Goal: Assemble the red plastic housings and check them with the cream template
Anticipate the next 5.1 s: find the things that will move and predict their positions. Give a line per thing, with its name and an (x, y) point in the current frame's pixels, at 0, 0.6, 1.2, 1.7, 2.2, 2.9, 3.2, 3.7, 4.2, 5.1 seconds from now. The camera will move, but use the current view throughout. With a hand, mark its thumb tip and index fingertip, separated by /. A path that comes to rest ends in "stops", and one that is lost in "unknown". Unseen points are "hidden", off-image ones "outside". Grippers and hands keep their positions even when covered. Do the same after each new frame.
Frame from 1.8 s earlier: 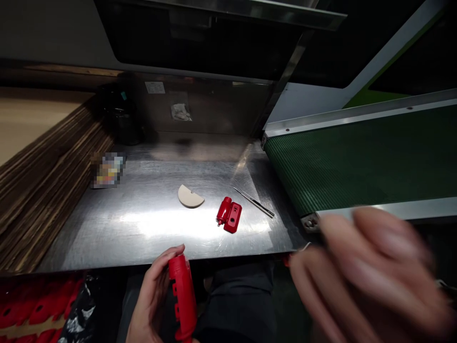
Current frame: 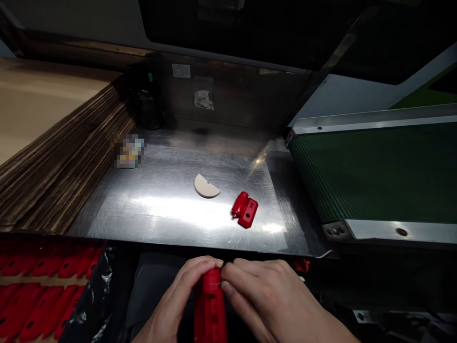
red plastic housing: (211, 307) (212, 313) (212, 316) (212, 315) (210, 310) (207, 275) (207, 273) (196, 272) (184, 270) (181, 258)
metal tweezers: (221, 283) (221, 293) hidden hidden hidden (284, 218) stops
left hand: outside/(213, 265) outside/(214, 269) outside/(218, 272) outside/(219, 271) outside/(214, 264) (205, 285)/(204, 245) (200, 280)/(206, 245) (200, 287)/(188, 243) (190, 284)/(173, 237) (189, 270)/(171, 235)
right hand: (224, 284)/(233, 301) (223, 287)/(231, 309) (221, 289)/(232, 309) (223, 296)/(234, 317) (230, 275)/(240, 303) (255, 222)/(247, 214) (218, 265)/(211, 263) (217, 208)/(213, 211) (221, 191)/(215, 177) (182, 257)/(183, 255)

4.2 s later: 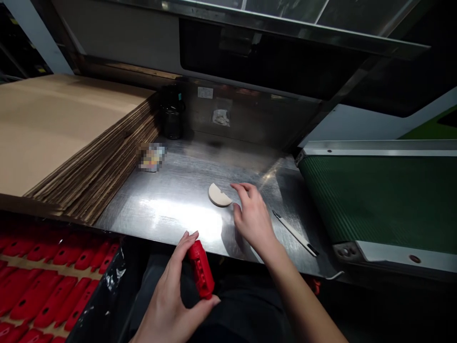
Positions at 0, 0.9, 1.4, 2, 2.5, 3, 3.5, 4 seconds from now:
red plastic housing: (201, 270) (201, 257) (216, 276) (205, 267) (177, 240) (175, 237) (173, 236) (170, 234)
cream half-round template: (218, 196) (218, 196) (218, 196) (212, 194) (214, 206) (200, 244) (197, 239) (197, 231)
left hand: (205, 285)/(193, 237) (204, 271)/(192, 235) (224, 331)/(202, 255) (191, 253)/(192, 232) (175, 248)/(167, 220) (190, 244)/(164, 219) (186, 244)/(161, 220) (181, 244)/(157, 219)
right hand: (236, 200)/(231, 187) (204, 255)/(206, 253) (258, 208)/(254, 207) (219, 193)/(221, 188) (216, 211)/(218, 208) (201, 244)/(198, 242) (198, 244)/(195, 244) (195, 245)/(192, 245)

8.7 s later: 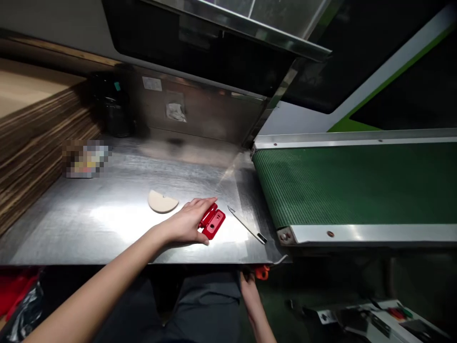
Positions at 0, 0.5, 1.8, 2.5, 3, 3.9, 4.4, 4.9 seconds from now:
red plastic housing: (212, 221) (210, 253) (176, 320) (171, 330) (170, 338) outside (172, 341) (175, 315)
metal tweezers: (248, 225) (248, 225) (192, 262) (175, 283) (169, 294) (165, 305) (167, 303) (191, 282)
orange air blow gun: (273, 293) (254, 270) stops
left hand: (207, 244)/(216, 199) (203, 278)/(206, 214) outside/(162, 266) outside/(159, 271) outside/(159, 273) outside/(156, 278) outside/(161, 277) (153, 326)/(165, 265)

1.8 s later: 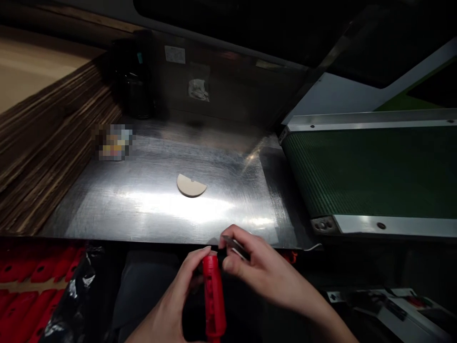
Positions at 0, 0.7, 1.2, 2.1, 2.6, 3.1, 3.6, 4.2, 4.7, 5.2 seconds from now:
red plastic housing: (214, 295) (210, 303) (211, 310) (209, 317) (214, 313) (212, 291) (207, 289) (173, 246) (153, 237) (146, 231)
cream half-round template: (191, 187) (191, 187) (191, 187) (191, 187) (191, 187) (191, 187) (191, 187) (191, 187) (184, 183) (179, 226)
metal tweezers: (236, 248) (223, 267) (219, 276) (218, 287) (224, 287) (242, 268) (259, 242) (253, 215) (250, 202) (250, 202)
left hand: (218, 342)/(207, 250) outside/(208, 255) outside/(208, 256) outside/(213, 262) outside/(215, 262) (203, 302)/(212, 250) (208, 319)/(202, 246) (157, 269)/(163, 222) (138, 255)/(137, 216) (156, 243)/(129, 214)
right hand: (221, 254)/(224, 252) (223, 265)/(224, 282) (219, 277)/(224, 287) (221, 285)/(233, 303) (223, 274)/(236, 297) (218, 273)/(218, 272) (240, 242)/(247, 254) (253, 206)/(250, 198) (189, 190)/(192, 180) (175, 240)/(174, 236)

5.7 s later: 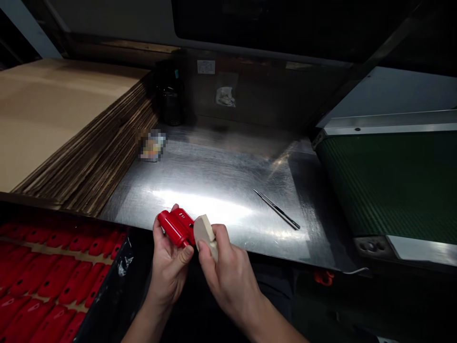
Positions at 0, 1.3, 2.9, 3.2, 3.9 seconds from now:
red plastic housing: (177, 228) hidden (199, 282) (202, 285) (205, 293)
cream half-round template: (205, 234) (243, 196) stops
orange air blow gun: (324, 278) (323, 279) hidden (309, 341) outside
right hand: (204, 237)/(203, 233) (310, 272)/(309, 281) unknown

